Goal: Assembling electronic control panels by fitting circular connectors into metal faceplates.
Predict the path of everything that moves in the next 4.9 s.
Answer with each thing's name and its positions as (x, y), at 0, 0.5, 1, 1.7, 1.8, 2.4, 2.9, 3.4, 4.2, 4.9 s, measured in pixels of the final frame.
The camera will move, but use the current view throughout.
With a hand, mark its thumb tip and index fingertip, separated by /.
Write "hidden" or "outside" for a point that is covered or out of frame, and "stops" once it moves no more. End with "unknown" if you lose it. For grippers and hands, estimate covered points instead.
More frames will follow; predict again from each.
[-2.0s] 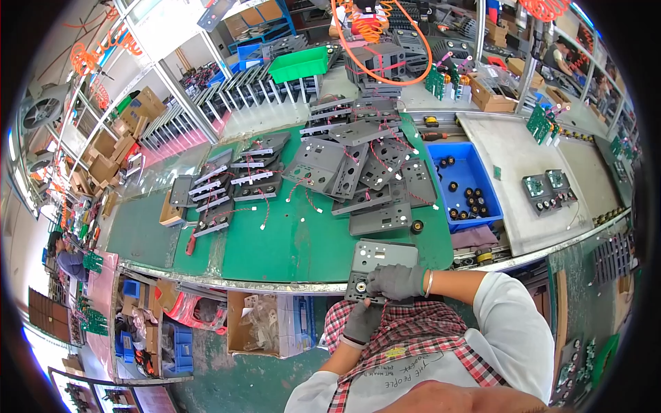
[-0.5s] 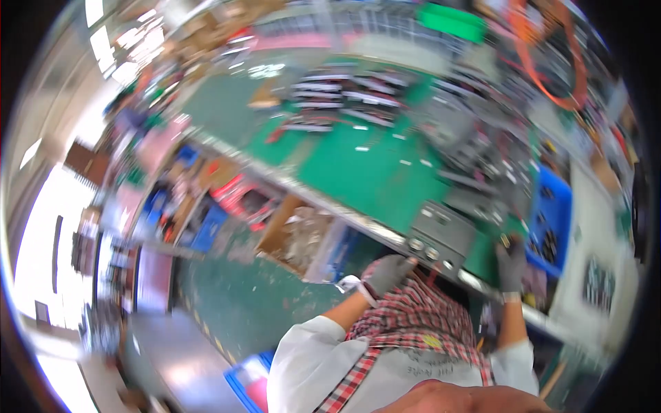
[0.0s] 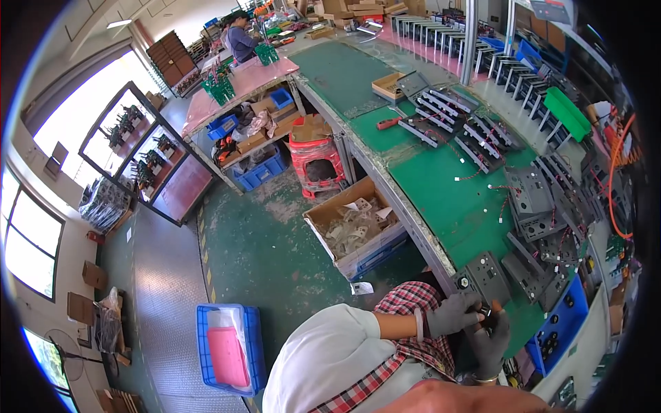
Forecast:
gray metal faceplate: (483, 281) (483, 281) (483, 281) (477, 288) (474, 289) (483, 288) (485, 286) (484, 288) (486, 288) (428, 169)
round black and brass connector: (485, 313) (482, 314) (478, 327) (464, 316) (458, 317) hidden hidden hidden (474, 313) (425, 183)
left hand: (480, 318)/(475, 309) (476, 305)/(483, 315) (478, 314)/(485, 323) (453, 311)/(458, 315) (450, 314)/(455, 316) (451, 311)/(461, 312) (454, 308)/(466, 305) (457, 309)/(468, 307) (456, 310)/(465, 312) (414, 180)/(409, 189)
right hand: (482, 320)/(493, 312) (482, 324)/(494, 319) (480, 332)/(485, 324) (477, 307)/(484, 301) (473, 310)/(480, 303) (453, 317)/(459, 313) (457, 314)/(461, 308) (462, 315)/(463, 310) (468, 317)/(475, 317) (541, 339)/(554, 334)

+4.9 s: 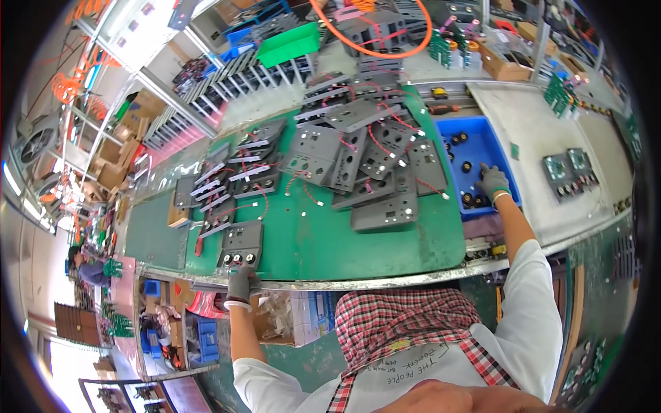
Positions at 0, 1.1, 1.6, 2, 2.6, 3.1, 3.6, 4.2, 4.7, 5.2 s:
gray metal faceplate: (311, 155) (328, 260) (372, 265) (373, 262) (373, 262) (373, 262) (373, 262) (373, 262) (367, 256) (370, 272)
round black and brass connector: hidden hidden hidden hidden (403, 268) (373, 283) (373, 284) (362, 293) (346, 303) (351, 292)
round black and brass connector: hidden hidden (459, 205) (429, 229) (435, 221) stops
left hand: (247, 262)/(253, 269) (338, 295)/(342, 283) (401, 287)/(402, 277) (408, 302)/(408, 297) (405, 276)/(399, 266) (364, 280)/(376, 262) (354, 281)/(366, 273) (343, 281)/(359, 269) (332, 297)/(342, 291) (345, 294)/(351, 278)
right hand: (479, 183)/(483, 164) (472, 186)/(463, 172) (462, 216)/(453, 197) (434, 237)/(426, 218) (403, 281)/(407, 254) (373, 284)/(376, 268) (378, 285)/(374, 267) (362, 295)/(355, 280) (354, 274)/(349, 265) (361, 285)/(353, 279)

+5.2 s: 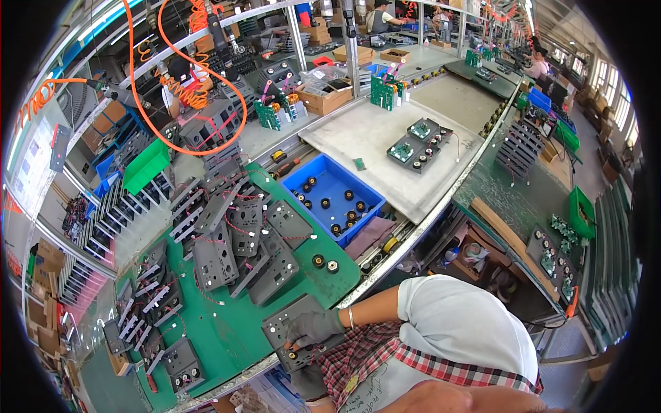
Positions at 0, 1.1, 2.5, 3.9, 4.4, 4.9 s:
round black and brass connector: (292, 355) hidden (281, 348) (281, 348) (281, 348) (288, 343)
round black and brass connector: (333, 265) (333, 265) (322, 275) (292, 345) (298, 350) (301, 338)
left hand: (291, 360)/(288, 346) (282, 363)/(283, 341) (265, 361)/(268, 363) (288, 350)/(297, 334) (296, 351)/(303, 335) (316, 346)/(316, 340)
right hand: (298, 346)/(288, 345) (297, 349)/(293, 346) (332, 275)/(325, 264) (312, 331)/(301, 318) (319, 347)/(305, 339) (304, 322)/(297, 317)

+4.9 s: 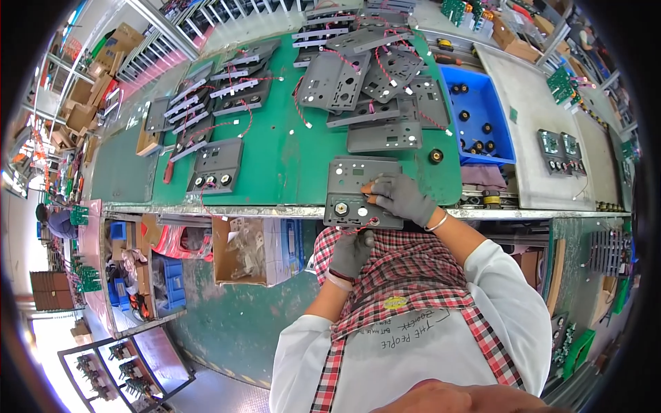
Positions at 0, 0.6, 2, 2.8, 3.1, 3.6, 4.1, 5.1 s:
gray metal faceplate: (364, 193) (366, 206) (369, 198) (369, 199) (359, 192) stops
round black and brass connector: (436, 156) (436, 156) (436, 156) (436, 156) (435, 155) (392, 228) (374, 230) (378, 236)
left hand: (361, 229)/(366, 224) (358, 243)/(358, 221) (347, 227)/(353, 213) (346, 228)/(353, 212) (340, 217)/(348, 214) (391, 248)/(387, 235) (369, 231)/(379, 226) (366, 231)/(383, 220)
right hand: (374, 200)/(370, 190) (376, 221)/(371, 210) (363, 220)/(358, 213) (365, 217)/(370, 207) (426, 171)/(434, 156) (401, 237)/(389, 222) (374, 225)/(381, 213) (387, 240)/(384, 224)

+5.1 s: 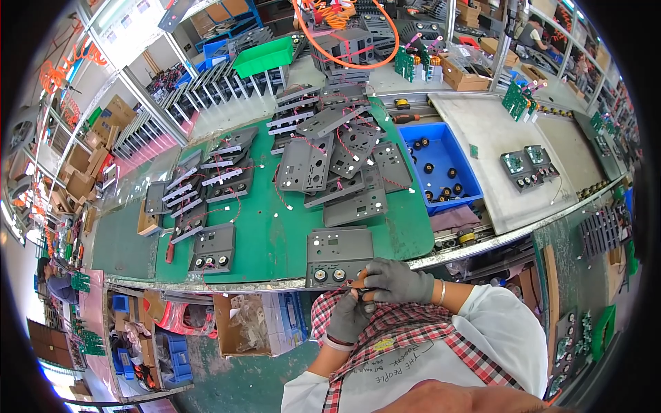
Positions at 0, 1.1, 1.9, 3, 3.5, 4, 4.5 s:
left hand: (350, 291)/(365, 279) (346, 288)/(353, 284) (342, 299)/(349, 281) (345, 292)/(352, 272) (346, 290)/(353, 273) (344, 291)/(352, 278) (344, 290)/(353, 279)
right hand: (371, 295)/(366, 283) (353, 269)/(349, 261) (353, 272)/(350, 263) (357, 285)/(353, 278) (360, 285)/(352, 280) (353, 283)/(357, 274) (354, 283)/(362, 272)

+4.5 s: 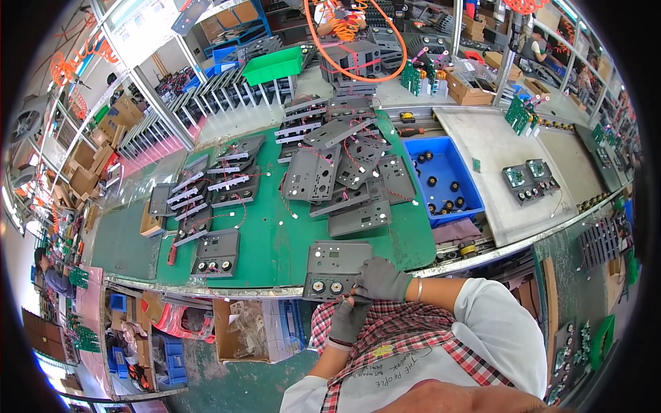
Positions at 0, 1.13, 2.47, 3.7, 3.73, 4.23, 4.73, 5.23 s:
gray metal faceplate: (338, 272) (339, 272) (213, 253) stops
gray metal faceplate: (311, 174) (311, 174) (311, 174) (313, 162) (308, 164) (358, 275) (361, 262) (359, 265)
round black and brass connector: (318, 286) (317, 287) (196, 268) hidden hidden hidden hidden hidden
round black and brass connector: (336, 287) (336, 287) (209, 266) hidden hidden hidden hidden hidden
round black and brass connector: hidden (357, 288) (224, 261) hidden hidden hidden hidden hidden
round black and brass connector: hidden hidden hidden hidden hidden (433, 202) (421, 223) (431, 222)
left hand: (347, 299)/(356, 289) (330, 294)/(339, 291) (204, 266)/(207, 265) (307, 188)/(296, 191) (302, 191)/(291, 195) (338, 309)/(333, 310) (342, 292)/(341, 290) (347, 294)/(343, 286)
right hand: (357, 292)/(365, 282) (402, 235)/(406, 230) (439, 213)/(442, 194) (435, 212)/(434, 198) (435, 213)/(433, 198) (433, 215)/(432, 201) (424, 233)/(414, 213) (427, 210)/(423, 212)

